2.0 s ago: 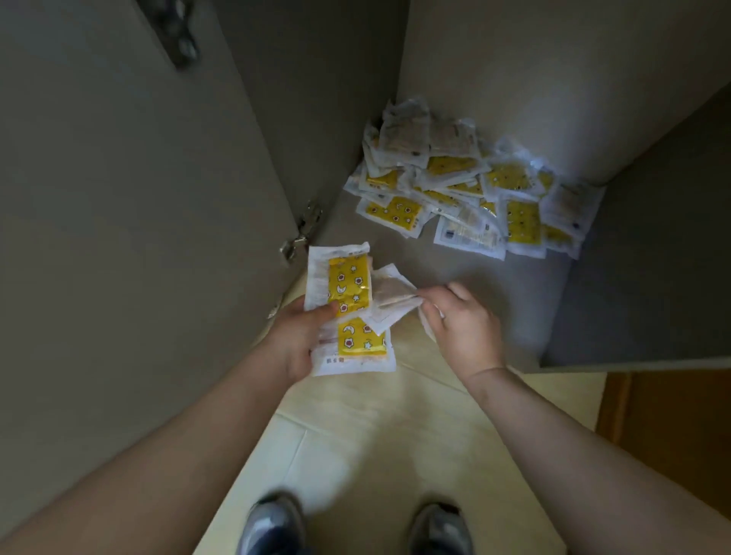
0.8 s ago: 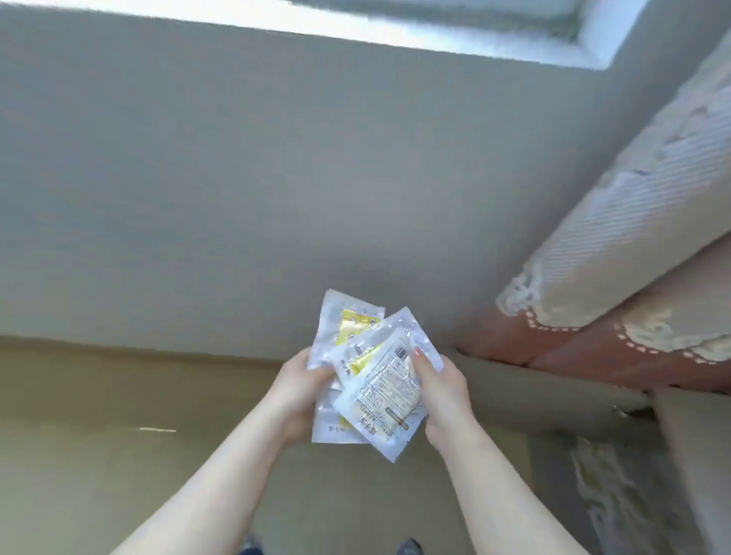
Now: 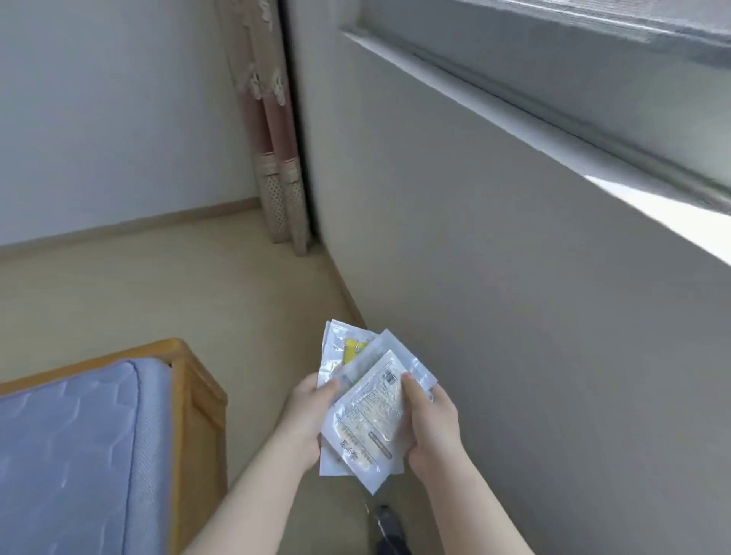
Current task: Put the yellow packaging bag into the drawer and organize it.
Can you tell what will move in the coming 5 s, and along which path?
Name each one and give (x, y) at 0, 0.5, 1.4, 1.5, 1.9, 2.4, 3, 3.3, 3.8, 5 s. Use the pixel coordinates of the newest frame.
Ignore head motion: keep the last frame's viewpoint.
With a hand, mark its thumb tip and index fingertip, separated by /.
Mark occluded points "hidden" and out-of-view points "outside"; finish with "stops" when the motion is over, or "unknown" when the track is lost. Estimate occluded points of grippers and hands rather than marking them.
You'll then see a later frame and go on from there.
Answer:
bunch of yellow and white packets: (368, 405) (237, 240) (65, 125) (36, 131) outside outside outside outside outside hidden
left hand: (345, 380)/(351, 379) (220, 230)/(221, 233) (50, 131)/(51, 124) (16, 137)/(15, 131) outside outside outside outside outside unknown
right hand: (399, 377)/(395, 378) (252, 215)/(251, 220) (76, 110)/(78, 113) (40, 116)/(42, 117) outside outside outside outside outside unknown

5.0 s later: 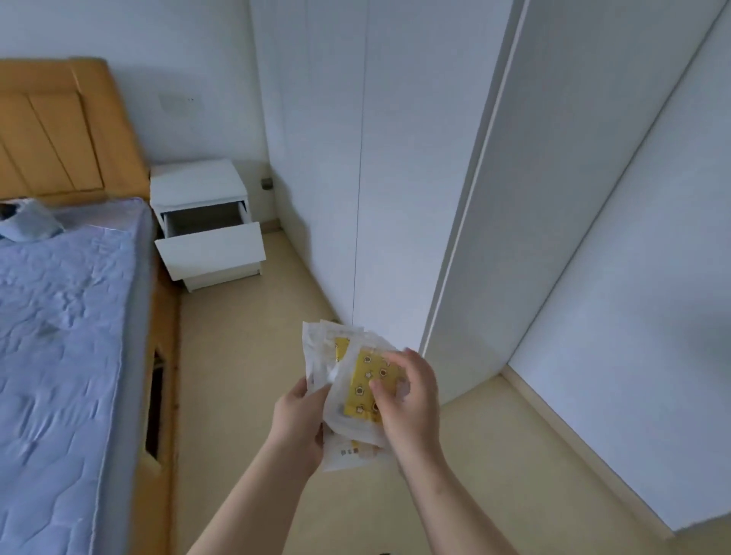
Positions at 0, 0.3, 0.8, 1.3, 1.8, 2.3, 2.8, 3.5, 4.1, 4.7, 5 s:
bunch of yellow and white packets: (356, 391) (318, 291) (225, 205) (222, 153) (197, 155) (195, 180) (207, 212) (191, 221) (193, 227) (191, 227) (198, 224)
left hand: (346, 391)/(344, 378) (304, 297)/(300, 290) (202, 217)/(213, 215) (218, 166)/(213, 159) (186, 164)/(185, 160) (186, 187)/(192, 189) (206, 217)/(204, 219) (193, 229)/(191, 225) (194, 233)/(193, 233) stops
right hand: (370, 378)/(376, 348) (323, 292)/(328, 285) (236, 211)/(237, 204) (234, 162)/(235, 159) (205, 161)/(209, 162) (202, 185)/(205, 187) (215, 219)/(217, 219) (236, 237)/(238, 238) (243, 238)/(243, 241) (232, 225)/(228, 223) (212, 225)/(210, 228)

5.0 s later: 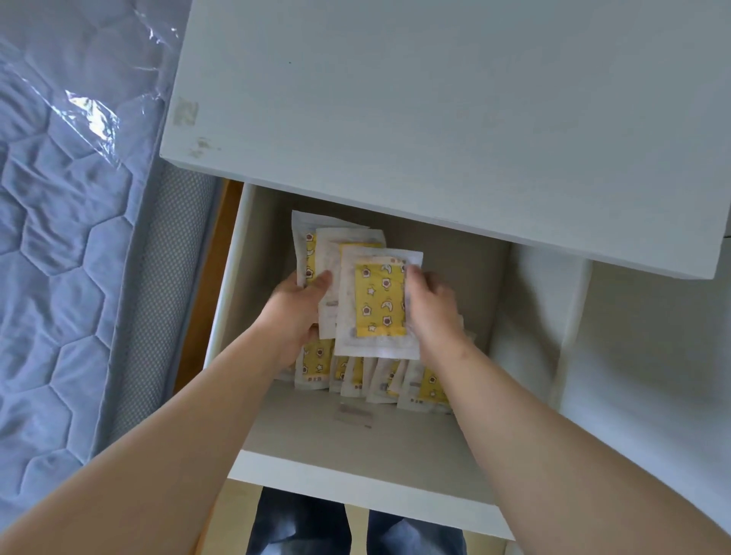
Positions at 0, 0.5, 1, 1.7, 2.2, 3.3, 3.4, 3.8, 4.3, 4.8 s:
bunch of yellow and white packets: (359, 289) (346, 250) (338, 248) (346, 258) stops
row of overlapping yellow and white packets: (352, 368) (352, 368) (352, 368) (346, 349) (355, 353) (337, 359) stops
left hand: (331, 274)/(334, 272) (310, 237)/(315, 249) (359, 281)/(355, 226) (402, 334)/(424, 301) (424, 331)/(426, 315) (358, 348)/(386, 308) (358, 346)/(386, 309) (360, 344)/(386, 316) (366, 356)/(381, 341) (355, 344)/(383, 331)
right hand: (411, 262)/(397, 281) (374, 246)/(384, 240) (380, 253)/(372, 246) (452, 360)/(449, 330) (462, 336)/(448, 323) (409, 356)/(404, 329) (407, 357)/(403, 322) (430, 376)/(422, 330) (424, 354)/(415, 343) (430, 349)/(421, 351)

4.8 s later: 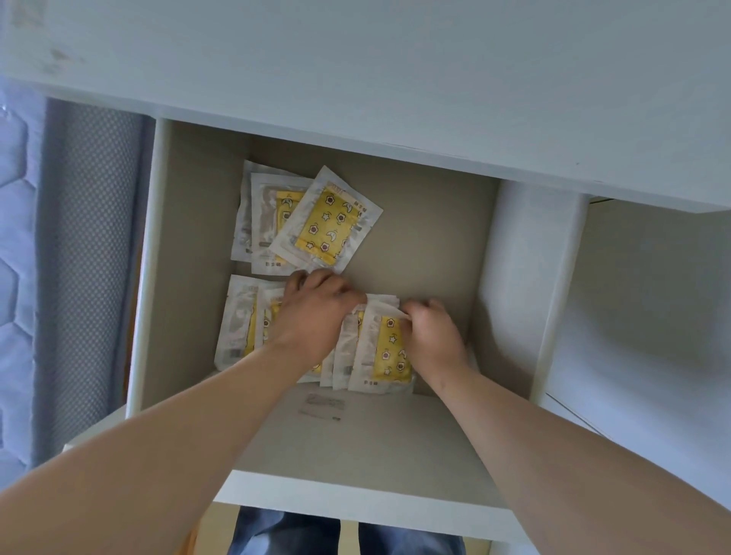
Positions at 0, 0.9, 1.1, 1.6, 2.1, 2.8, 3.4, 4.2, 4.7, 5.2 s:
bunch of yellow and white packets: (303, 220) (279, 219) (270, 218) (297, 197) (433, 215) (418, 350) (419, 359) (393, 361) (404, 361) (405, 360)
left hand: (326, 316)/(356, 300) (344, 366)/(352, 312) (345, 357)/(356, 307) (355, 332)/(365, 288) (358, 331)/(368, 290) (361, 330)/(370, 285) (366, 323)/(352, 279) (314, 333)/(333, 283) (357, 353)/(367, 291) (342, 353)/(358, 290)
right hand: (408, 317)/(399, 320) (286, 239)/(299, 160) (267, 237)/(282, 169) (297, 191)/(318, 154) (447, 205)/(435, 192) (431, 332)/(421, 316) (433, 352)/(430, 303) (397, 369)/(412, 312) (402, 358)/(416, 302) (390, 378)/(421, 307)

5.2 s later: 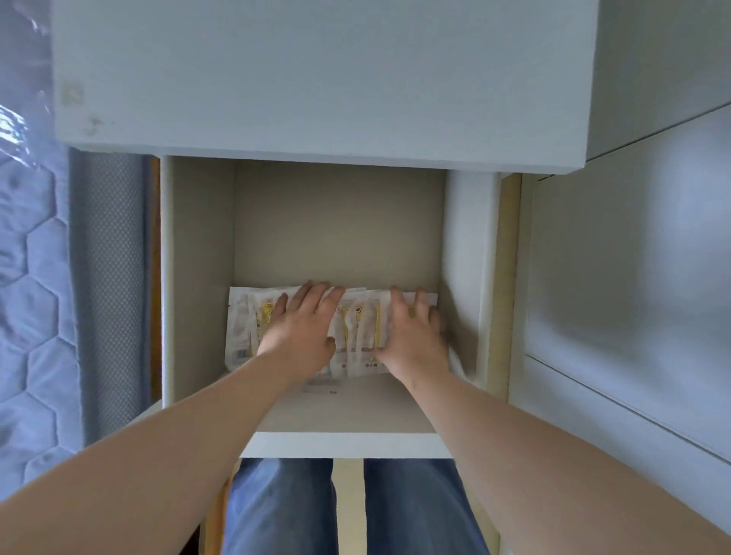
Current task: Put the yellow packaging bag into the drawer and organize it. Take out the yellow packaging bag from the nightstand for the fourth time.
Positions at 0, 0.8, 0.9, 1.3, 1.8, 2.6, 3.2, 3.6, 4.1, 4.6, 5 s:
bunch of yellow and white packets: (388, 332) (410, 422) (410, 422) hidden hidden hidden hidden hidden hidden hidden hidden
row of overlapping yellow and white packets: (292, 331) (283, 447) (283, 447) hidden hidden hidden hidden hidden hidden hidden hidden
left hand: (332, 329)/(339, 276) outside outside outside outside outside outside unknown
right hand: (376, 346)/(394, 284) outside outside outside outside outside outside unknown

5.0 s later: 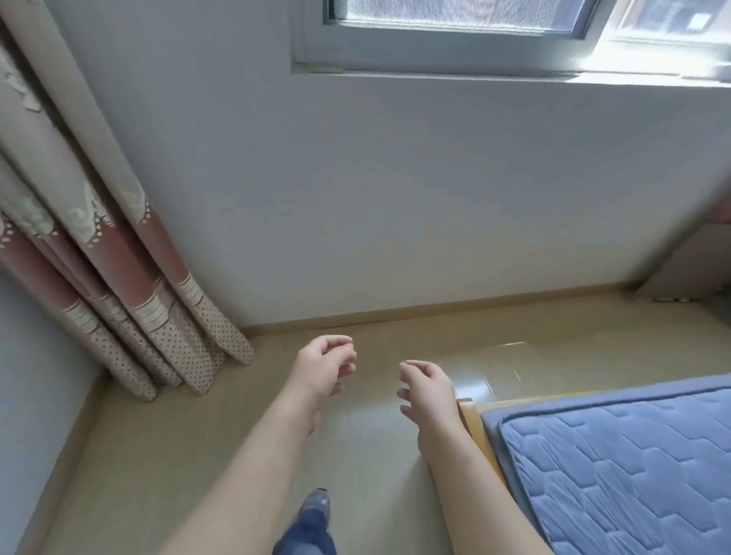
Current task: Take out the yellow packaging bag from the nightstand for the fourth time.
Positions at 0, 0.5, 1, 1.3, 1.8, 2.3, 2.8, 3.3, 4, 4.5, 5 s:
left hand: (350, 347)/(357, 342) (438, 214)/(444, 212) (543, 180)/(550, 177) (616, 165)/(622, 165) outside outside outside outside outside outside (716, 320)/outside
right hand: (401, 363)/(398, 360) (463, 238)/(461, 237) (562, 197)/(561, 196) (636, 181)/(635, 179) outside outside outside outside outside outside outside

